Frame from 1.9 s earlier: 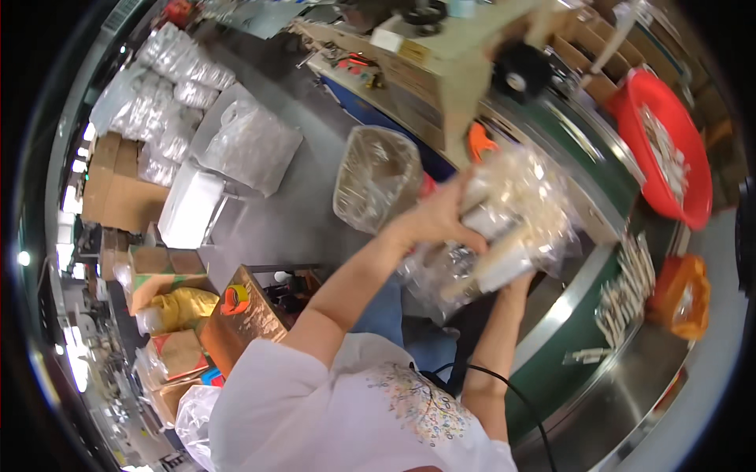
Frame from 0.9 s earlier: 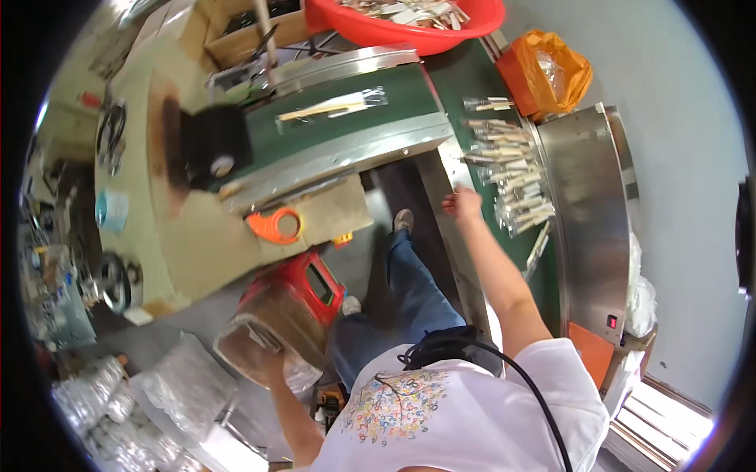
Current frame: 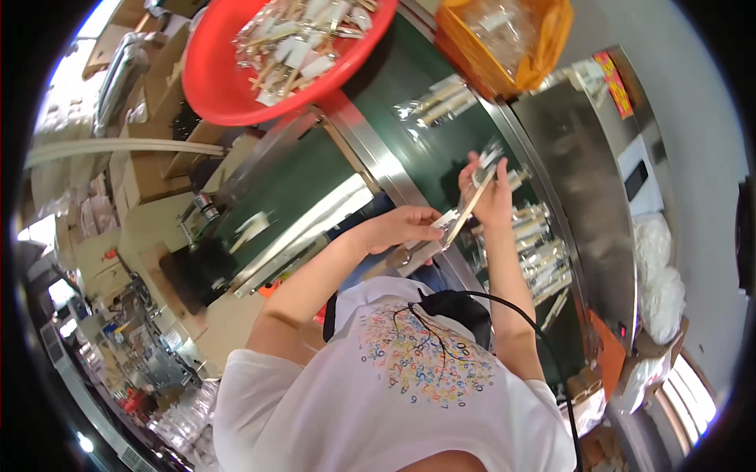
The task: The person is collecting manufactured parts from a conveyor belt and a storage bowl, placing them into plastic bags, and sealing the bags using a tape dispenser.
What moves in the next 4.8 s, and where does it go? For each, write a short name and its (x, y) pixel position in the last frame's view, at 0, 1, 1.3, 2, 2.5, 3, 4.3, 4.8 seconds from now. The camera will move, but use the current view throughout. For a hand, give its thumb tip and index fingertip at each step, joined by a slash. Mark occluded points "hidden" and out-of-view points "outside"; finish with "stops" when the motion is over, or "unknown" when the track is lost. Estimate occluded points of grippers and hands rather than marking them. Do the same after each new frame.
clear cutlery packet: (455, 216) (303, 79) (372, 53) hidden hidden hidden hidden hidden
clear cutlery packet: hidden hidden hidden hidden hidden hidden (260, 42) (302, 16)
left hand: (442, 233)/(448, 233) (296, 55)/(309, 56) (362, 30)/(370, 35) (267, 83)/(267, 76) (329, 84)/(332, 82) (249, 68)/(248, 68) (242, 29)/(261, 25) (298, 19)/(298, 26)
right hand: (505, 162)/(477, 155) outside (359, 7)/outside (359, 59)/(360, 57) (387, 2)/outside (336, 35)/(342, 35) (293, 44)/(300, 42) (306, 18)/(310, 18)

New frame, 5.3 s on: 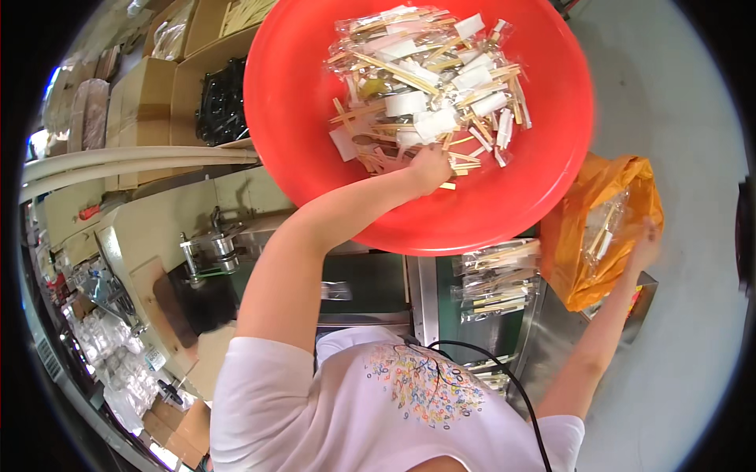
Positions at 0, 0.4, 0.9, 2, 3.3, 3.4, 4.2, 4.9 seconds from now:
bundle of wrapped cutlery packets: (490, 373) (490, 373) (490, 373) (490, 373) (396, 388) (329, 399) (268, 385) (269, 407)
left hand: (431, 176)/(434, 168) (366, 109)/(360, 97) (340, 84)/(331, 53) (465, 372)/(480, 354) (398, 409)/(374, 384) (336, 418)/(327, 389) (276, 372)/(273, 366) (389, 372)/(393, 366)
right hand: (646, 221)/(652, 222) (647, 319)/(648, 324) (602, 314)/(594, 320) (465, 428)/(467, 431) (417, 377)/(414, 360) (329, 397)/(324, 375) (278, 378)/(268, 375) (482, 379)/(478, 379)

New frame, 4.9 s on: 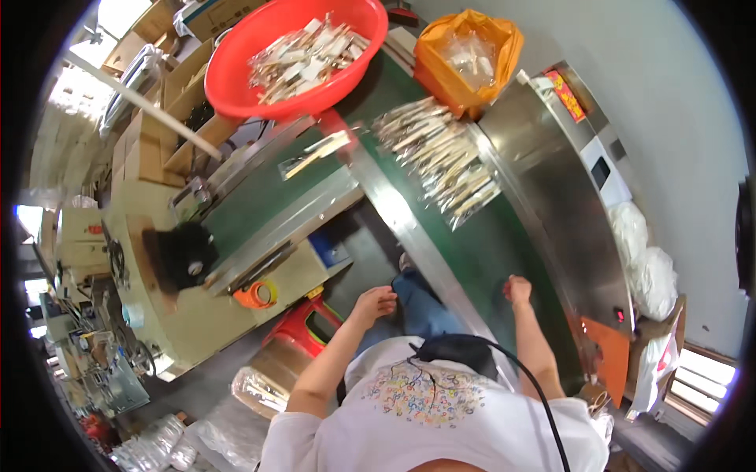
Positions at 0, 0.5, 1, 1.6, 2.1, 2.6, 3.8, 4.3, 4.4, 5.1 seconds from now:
bundle of wrapped cutlery packets: (439, 159) (439, 159) (474, 216) (495, 227) (517, 234) (512, 237) (293, 373) hidden hidden hidden
small clear plastic bag: (262, 392) (262, 392) (262, 392) (262, 392) (262, 392) (262, 392) (262, 392) (273, 399) (275, 391) (359, 460)
left hand: (385, 291)/(390, 289) (311, 81)/(311, 77) (291, 79)/(298, 68) (406, 100)/(412, 94) (500, 260)/(487, 234) (516, 236)/(495, 233) (327, 368)/(330, 370) (269, 394)/(269, 406) (265, 387)/(266, 391) (342, 451)/(342, 446)
right hand: (510, 274)/(507, 280) (489, 221)/(499, 238) (508, 272)/(501, 284) (519, 281)/(514, 300) (506, 262)/(508, 266) (522, 240)/(508, 241) (289, 373)/(285, 397) (283, 372)/(269, 387) (286, 362)/(282, 366) (325, 441)/(320, 447)

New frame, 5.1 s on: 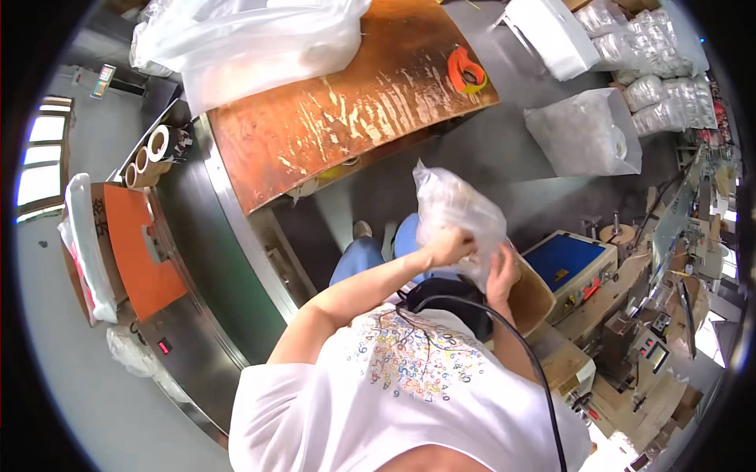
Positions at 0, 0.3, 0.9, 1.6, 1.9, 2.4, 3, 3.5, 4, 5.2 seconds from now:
small clear plastic bag: (458, 218) (373, 128) (333, 93) (323, 122) (323, 115) (334, 113) (348, 134) (340, 120) (328, 121) (328, 121)
orange tape dispenser with yellow roll: (467, 72) (467, 72) (467, 72) (467, 72) (467, 72) (461, 76) (278, 129) (378, 34) (349, 67) (302, 111)
left hand: (475, 248)/(471, 247) (436, 107)/(429, 112) (303, 72)/(306, 77) (311, 124)/(304, 127) (319, 129)/(307, 127) (321, 129)/(332, 136) (349, 120)/(359, 116) (337, 126)/(341, 130) (296, 105)/(320, 96) (261, 145)/(288, 129)
right hand: (489, 256)/(499, 245) (444, 213)/(453, 181) (348, 89)/(349, 87) (308, 93)/(292, 94) (307, 85)/(306, 82) (457, 96)/(466, 87) (263, 131)/(278, 125) outside/(389, 21) (348, 28)/(374, 40) (277, 90)/(312, 80)

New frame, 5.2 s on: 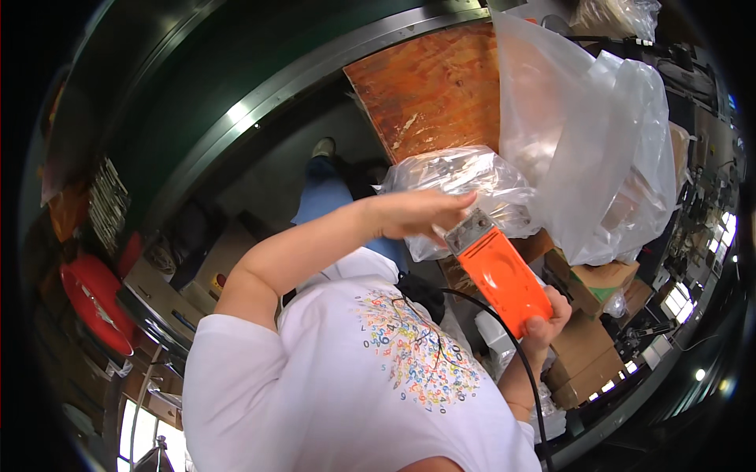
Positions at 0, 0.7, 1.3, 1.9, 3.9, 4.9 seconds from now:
small clear plastic bag: (458, 192) (458, 192) (461, 207) (442, 200) (518, 258) (420, 301)
orange tape dispenser with yellow roll: (501, 274) (489, 252) (545, 239) (541, 242) (481, 279) (481, 279)
left hand: (474, 191)/(482, 220) (459, 186)/(458, 203) (453, 158)/(444, 143) (459, 250)/(480, 238) (475, 161)/(489, 155) (461, 176)/(464, 186)
right hand: (536, 321)/(527, 299) (514, 290)/(518, 284) (572, 240)/(562, 236) (559, 234)/(542, 233) (446, 233)/(472, 233) (445, 270)/(435, 254)

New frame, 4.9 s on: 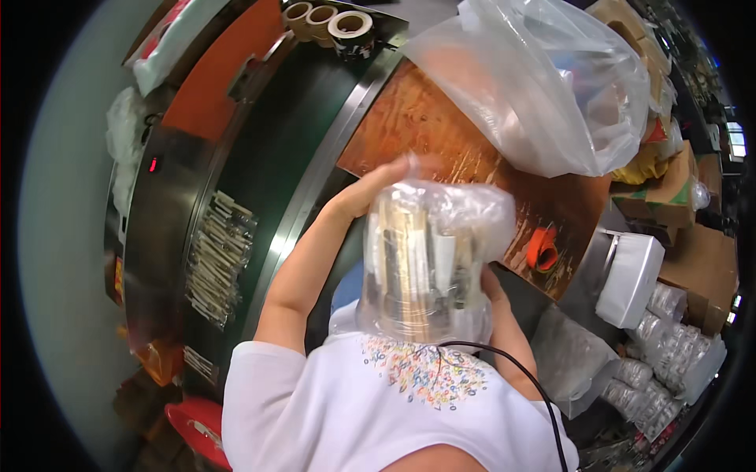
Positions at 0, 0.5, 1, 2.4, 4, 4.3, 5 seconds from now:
small clear plastic bag: (432, 260) (588, 162) (521, 74) (520, 97) hidden hidden hidden
large translucent plastic sack: (543, 85) (513, 68) (516, 99) (532, 108) hidden hidden hidden
small clear plastic bag: hidden hidden hidden hidden (163, 155) (229, 346) (413, 396)
left hand: (400, 160)/(421, 168) (535, 1)/outside (457, 12)/outside (437, 17)/(437, 15) (162, 259)/(164, 243) (284, 432)/(294, 422) (447, 421)/(445, 412)
right hand: (481, 250)/(470, 244) (589, 233)/(574, 224) (570, 112)/(551, 112) (509, 103)/(532, 104) (155, 126)/(156, 129) (180, 269)/(179, 270) (367, 395)/(367, 385)

